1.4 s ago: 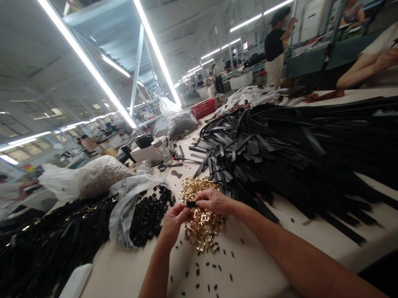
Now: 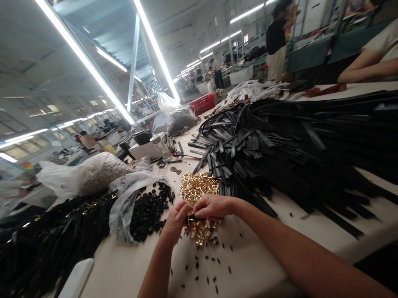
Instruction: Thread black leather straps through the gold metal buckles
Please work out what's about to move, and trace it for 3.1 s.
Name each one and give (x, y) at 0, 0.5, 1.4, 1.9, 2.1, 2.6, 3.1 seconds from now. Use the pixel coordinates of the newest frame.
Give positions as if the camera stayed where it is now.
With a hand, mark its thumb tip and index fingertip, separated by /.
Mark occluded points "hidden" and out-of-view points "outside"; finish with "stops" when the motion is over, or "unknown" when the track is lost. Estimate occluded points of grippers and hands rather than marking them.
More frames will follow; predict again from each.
black leather strap: (193, 217) (193, 205) (191, 203) (186, 203) (185, 203) (186, 203) (184, 200)
gold metal buckle: (188, 215) (187, 204) (186, 204) (188, 203) (187, 203) (189, 203) (184, 200)
left hand: (190, 205)/(191, 212) (184, 202)/(187, 200) (184, 201)/(183, 198) (189, 201)/(186, 199) (188, 203)/(186, 201) (190, 204)/(191, 202) (182, 200)/(181, 202)
right hand: (197, 219)/(198, 222) (193, 206)/(194, 211) (197, 206)/(193, 210) (194, 205)/(193, 211) (193, 205)/(194, 211) (192, 202)/(198, 209) (196, 202)/(196, 205)

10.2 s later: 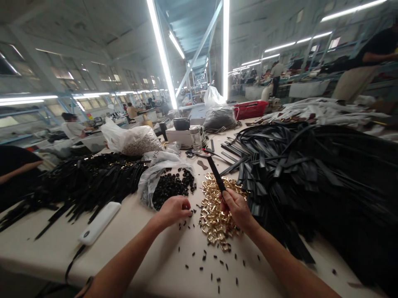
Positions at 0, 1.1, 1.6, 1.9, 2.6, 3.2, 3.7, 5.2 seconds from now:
black leather strap: (217, 175) (209, 183) (207, 184) (207, 186) (205, 188) (206, 187) (207, 186) (201, 192)
gold metal buckle: (223, 192) (215, 197) (215, 198) (215, 200) hidden hidden hidden (216, 204)
small black keeper loop: (189, 212) (206, 193) (207, 193) (209, 194) (213, 200) (216, 201) (214, 197) (211, 201)
left hand: (191, 211)/(190, 211) (209, 194)/(207, 197) (209, 194)/(206, 197) (210, 197)/(208, 193) (213, 201)/(212, 199) (215, 204)/(216, 201) (214, 201)/(212, 201) (215, 200)/(215, 202)
right hand: (223, 192)/(220, 199) (215, 198)/(215, 207) (215, 199)/(215, 208) (215, 201)/(215, 209) (216, 202)/(217, 210) (216, 206)/(213, 207) (215, 200)/(214, 208) (212, 205)/(211, 212)

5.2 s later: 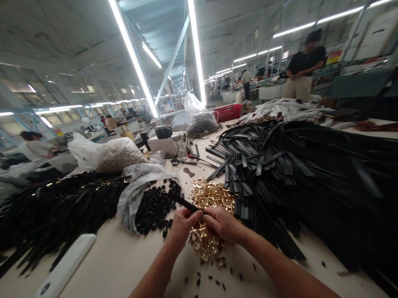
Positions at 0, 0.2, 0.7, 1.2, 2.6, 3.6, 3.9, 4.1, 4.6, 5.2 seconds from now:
black leather strap: (187, 204) (191, 208) (171, 197) (95, 181) hidden hidden hidden hidden hidden hidden
gold metal buckle: (204, 215) (206, 221) (186, 202) hidden hidden hidden hidden hidden hidden hidden
small black keeper loop: (199, 213) (201, 216) (182, 200) hidden hidden hidden hidden hidden hidden hidden
black leather strap: hidden hidden hidden hidden (216, 164) (209, 209) (213, 217) (215, 209) (218, 200) (212, 216)
gold metal buckle: hidden hidden hidden hidden (185, 199) (195, 208) (190, 205) (192, 212) (199, 217) (195, 214)
left hand: (202, 211)/(203, 212) (199, 208)/(199, 214) (173, 193)/(174, 200) (102, 176)/(101, 178) (187, 203)/(188, 197) (196, 207)/(195, 209) (190, 205)/(189, 203) (191, 205)/(194, 199) (201, 216)/(201, 215) (196, 209)/(197, 209)
right hand: (200, 217)/(199, 225) (203, 209)/(199, 221) (206, 203)/(204, 205) (204, 208)/(203, 209) (216, 169)/(213, 172) (208, 212)/(205, 206) (211, 218)/(215, 223) (211, 203)/(213, 203) (232, 181)/(235, 170) (213, 220)/(213, 222)

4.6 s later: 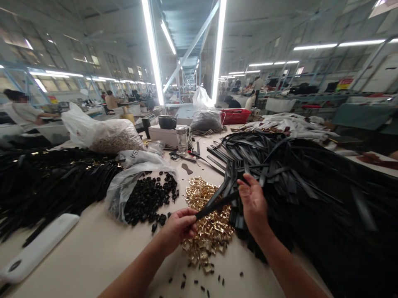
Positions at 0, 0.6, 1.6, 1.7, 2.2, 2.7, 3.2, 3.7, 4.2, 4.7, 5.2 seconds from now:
black leather strap: (218, 205) (208, 220) (208, 221) (208, 225) (208, 223) (209, 222) (211, 224) (211, 219) (207, 225) (208, 222) (216, 216)
gold metal buckle: (194, 219) (190, 215) (196, 216) (195, 218) (193, 219) (192, 217) (203, 222) (206, 217) (206, 224) (202, 219) (209, 213)
left hand: (197, 219)/(197, 217) (193, 210)/(193, 210) (197, 214)/(195, 219) (197, 214)/(194, 219) (195, 213)/(192, 204) (192, 210)/(193, 202) (202, 225)/(206, 222) (185, 205)/(185, 200) (197, 215)/(194, 213) (199, 218)/(195, 201) (161, 208)/(161, 209)
right hand: (237, 189)/(240, 177) (208, 225)/(208, 226) (212, 221)/(211, 227) (210, 223)/(212, 232) (201, 225)/(201, 223) (205, 224)/(204, 224) (207, 225)/(207, 228) (209, 219)/(211, 226) (205, 221)/(208, 233) (203, 223)/(202, 220) (210, 216)/(211, 219)

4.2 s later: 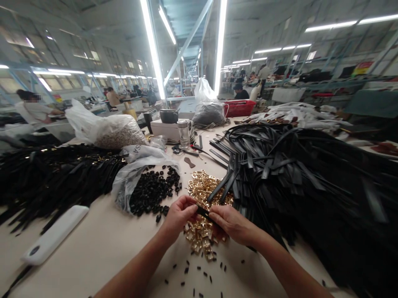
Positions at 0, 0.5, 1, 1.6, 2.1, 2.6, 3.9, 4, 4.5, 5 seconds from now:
black leather strap: (209, 215) (210, 212) (218, 207) (215, 209) (214, 209) (214, 206) (212, 217) (212, 214) (216, 196) (216, 197)
gold metal buckle: (208, 214) (204, 210) (211, 204) (209, 206) (208, 207) (208, 203) hidden hidden hidden hidden
small black keeper loop: hidden hidden hidden hidden (172, 202) (198, 203) (207, 215) (206, 210) (212, 195) (212, 196)
left hand: (199, 206)/(196, 204) (201, 209)/(197, 193) (164, 200)/(163, 201) (162, 204)/(163, 201) (170, 204)/(172, 206) (196, 198)/(194, 200) (208, 213)/(202, 213) (206, 210)/(201, 210) (178, 186)/(177, 184) (180, 189)/(185, 189)
right hand: (208, 212)/(210, 223) (205, 214)/(204, 211) (212, 207)/(213, 210) (210, 208)/(210, 210) (208, 210)/(210, 212) (211, 206)/(211, 208) (203, 218)/(200, 200) (204, 216)/(203, 209) (218, 200)/(217, 202) (220, 202)/(216, 200)

